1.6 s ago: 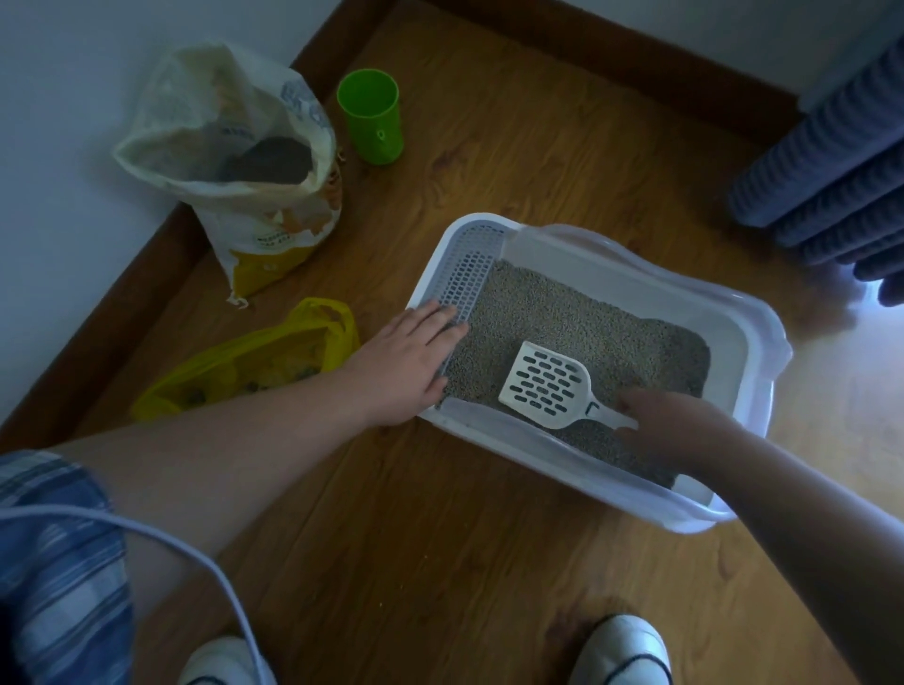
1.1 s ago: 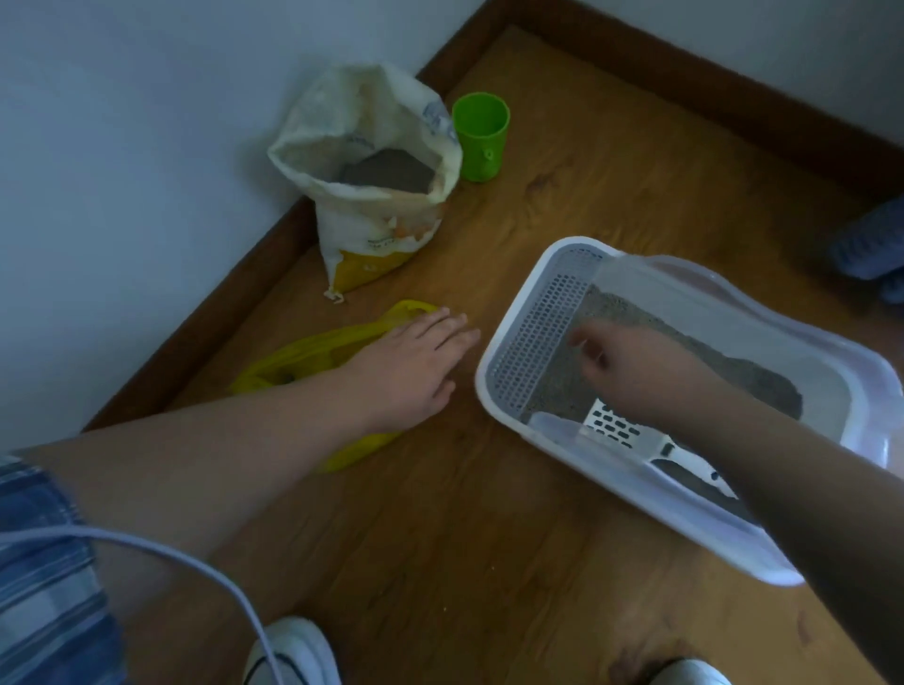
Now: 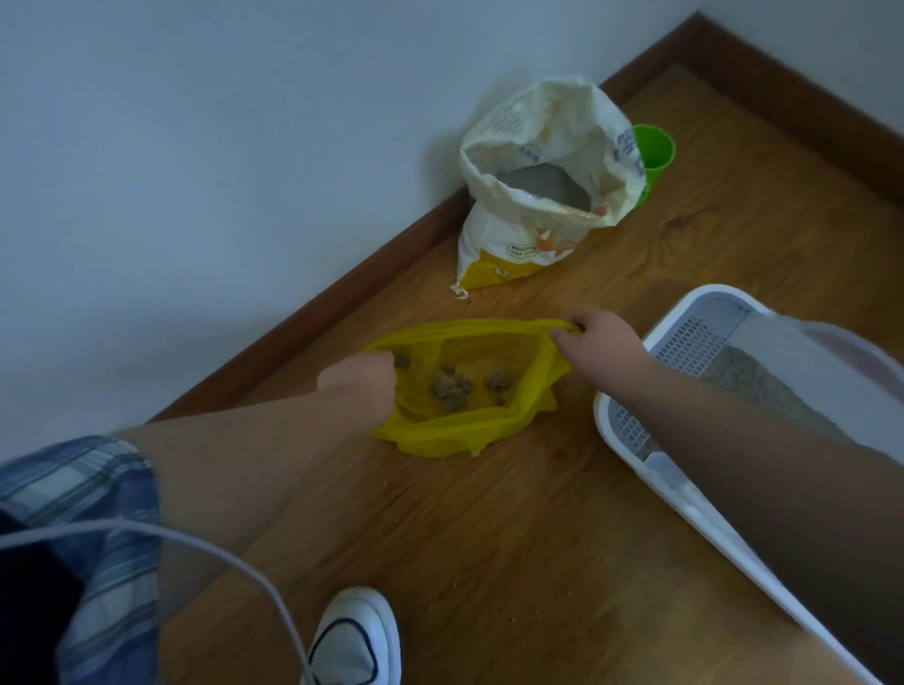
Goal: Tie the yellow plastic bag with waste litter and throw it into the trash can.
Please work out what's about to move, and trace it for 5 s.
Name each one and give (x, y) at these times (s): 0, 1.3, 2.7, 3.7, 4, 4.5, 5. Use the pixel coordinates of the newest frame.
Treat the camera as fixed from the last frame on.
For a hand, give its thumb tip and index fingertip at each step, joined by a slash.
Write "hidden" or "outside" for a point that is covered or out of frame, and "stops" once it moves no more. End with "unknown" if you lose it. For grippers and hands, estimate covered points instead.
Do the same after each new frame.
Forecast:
yellow plastic bag: (466, 384) (562, 323) (512, 367) (528, 409) (511, 409) (517, 399) (523, 402)
left hand: (379, 386)/(381, 369) (515, 225)/(511, 230) (575, 291)/(607, 280) (575, 362)/(593, 350) (535, 356)/(552, 361) (528, 351)/(553, 355) (525, 327)/(528, 341)
right hand: (554, 325)/(560, 327) (751, 252)/(739, 265) (594, 359)/(569, 338) (581, 333)/(576, 344) (575, 393)/(557, 342) (585, 356)/(575, 362) (587, 365)/(597, 385)

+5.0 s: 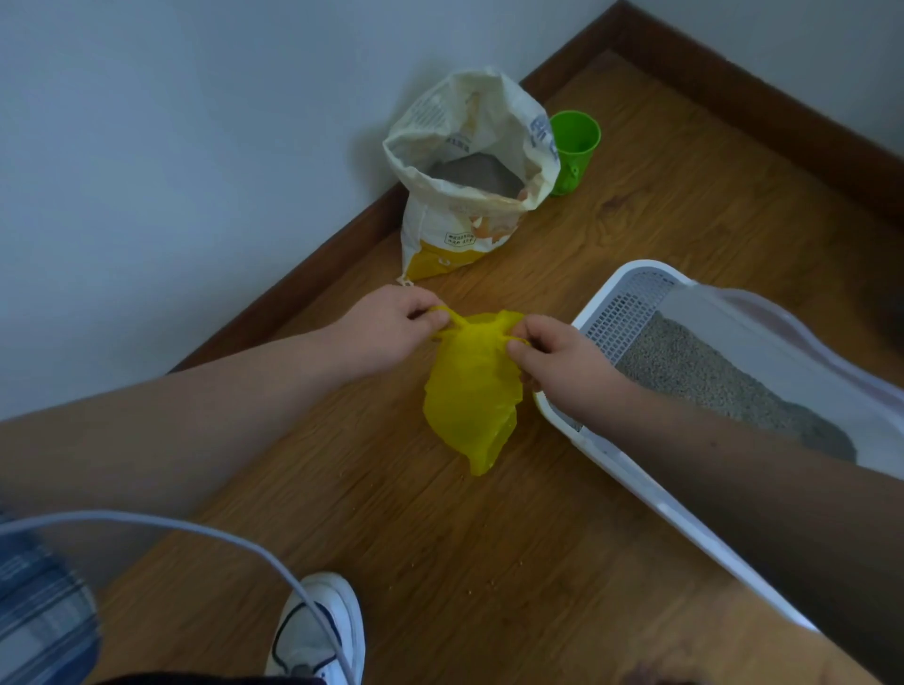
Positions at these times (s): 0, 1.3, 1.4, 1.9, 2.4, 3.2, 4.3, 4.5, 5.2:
yellow plastic bag: (473, 386) (455, 399) (458, 409) (460, 411) (457, 427) (471, 375) hidden hidden hidden
left hand: (448, 311)/(453, 323) (433, 363)/(441, 304) (452, 393)/(460, 339) (427, 402)/(408, 380) (405, 415)/(381, 426) (467, 373)/(473, 326) unknown
right hand: (507, 342)/(517, 360) (487, 414)/(482, 360) (476, 420)/(474, 378) (495, 441)/(507, 407) (521, 453)/(518, 459) (471, 367)/(473, 339) unknown

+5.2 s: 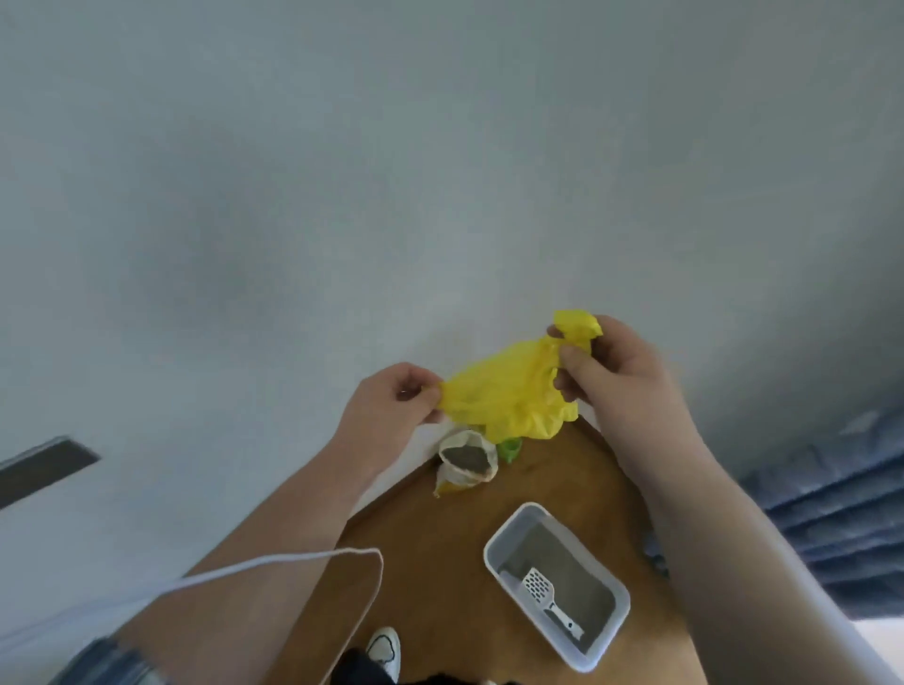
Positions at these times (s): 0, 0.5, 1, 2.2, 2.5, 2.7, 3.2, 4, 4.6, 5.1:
yellow plastic bag: (514, 388) (210, 577) hidden hidden hidden hidden hidden hidden hidden hidden
left hand: (431, 396)/(440, 394) outside unknown
right hand: (565, 351)/(547, 333) (189, 530)/(131, 543) unknown

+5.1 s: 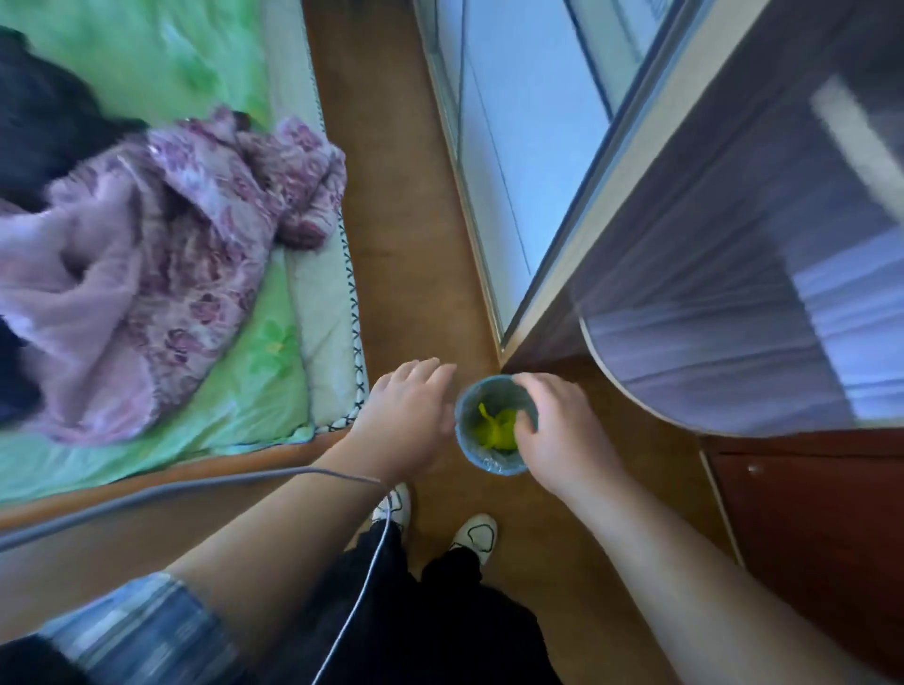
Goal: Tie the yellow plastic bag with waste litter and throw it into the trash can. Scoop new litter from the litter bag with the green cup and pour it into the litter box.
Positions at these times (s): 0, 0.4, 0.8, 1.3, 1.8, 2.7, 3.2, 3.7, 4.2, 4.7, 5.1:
left hand: (449, 398)/(452, 358) (116, 506)/(90, 394) outside unknown
right hand: (523, 411)/(515, 375) (288, 476)/(258, 375) outside unknown

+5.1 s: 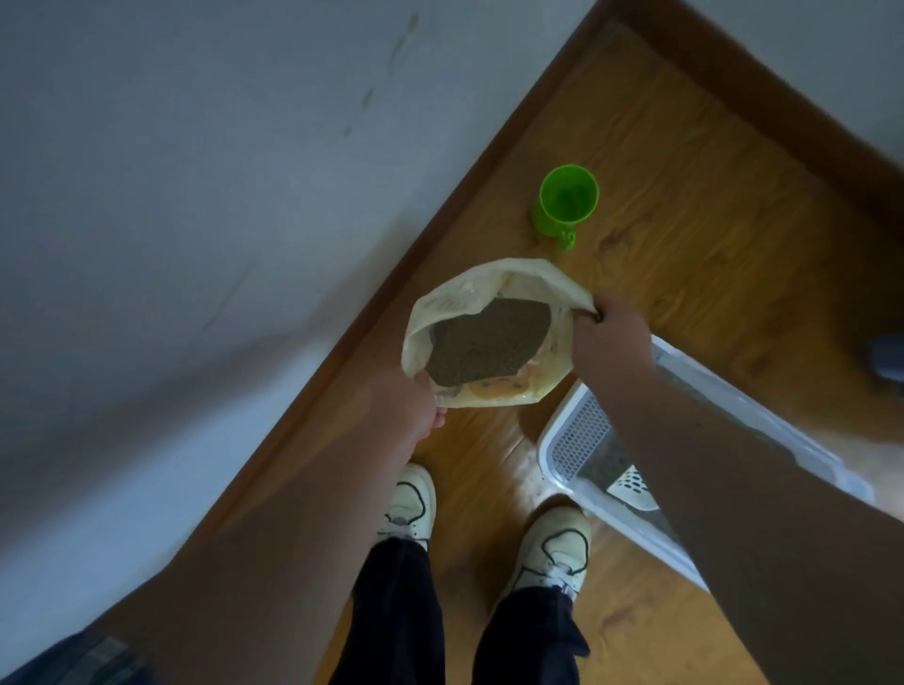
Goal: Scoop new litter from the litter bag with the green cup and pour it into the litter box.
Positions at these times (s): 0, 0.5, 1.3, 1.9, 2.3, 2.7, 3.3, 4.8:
white and yellow litter bag: (490, 336) (479, 401) (484, 410) (484, 410) (484, 410) (484, 410) (469, 407) (462, 423)
green plastic cup: (565, 201) (565, 201) (565, 201) (565, 201) (583, 229) (582, 394) (498, 429) (499, 388)
left hand: (420, 367)/(422, 383) (424, 438)/(426, 455) (490, 319)/(483, 272) (513, 264)/(513, 230) (474, 303)/(473, 268) (401, 452)/(374, 406) (433, 437)/(418, 431) (419, 430)/(392, 404)
right hand: (584, 307)/(571, 308) (549, 389)/(549, 383) (567, 312)/(575, 277) (553, 244)/(569, 243) (580, 271)/(572, 272) (606, 469)/(583, 478) (525, 447)/(528, 474) (531, 408)/(527, 429)

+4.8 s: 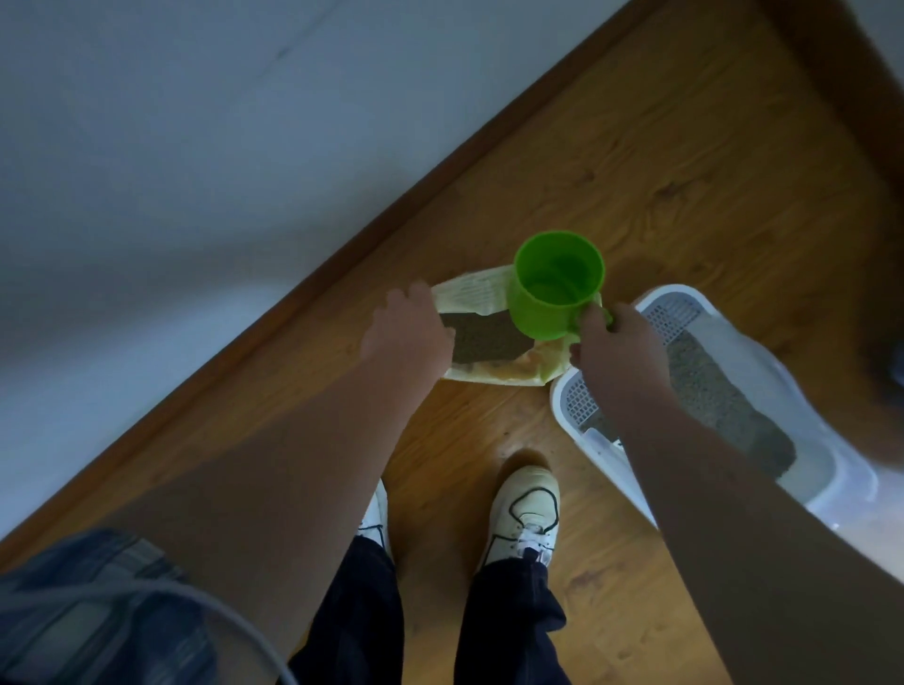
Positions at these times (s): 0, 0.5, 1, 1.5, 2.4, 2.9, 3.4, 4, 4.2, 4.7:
white and yellow litter bag: (490, 332) (481, 313) (493, 334) (483, 329) (502, 331) (498, 337) (477, 330) stops
green plastic cup: (555, 284) (523, 354) (500, 337) (473, 340) (461, 328) (480, 340) (520, 365) (832, 508) (883, 548) (875, 594)
left hand: (448, 324)/(422, 293) (453, 251)/(450, 260) (436, 333)/(400, 331) (416, 320)/(414, 353) (429, 330)/(429, 358) (423, 322)/(422, 356) (431, 360)/(420, 342) (692, 432)/(693, 379) (730, 465)/(743, 410) (766, 498)/(786, 443)
right hand: (592, 305)/(578, 331) (549, 375)/(563, 393) (516, 344)/(532, 370) (501, 346)/(513, 334) (481, 317)/(480, 339) (516, 371)/(511, 375) (546, 409)/(540, 448) (802, 545)/(807, 596) (846, 560)/(836, 602) (881, 583)/(854, 614)

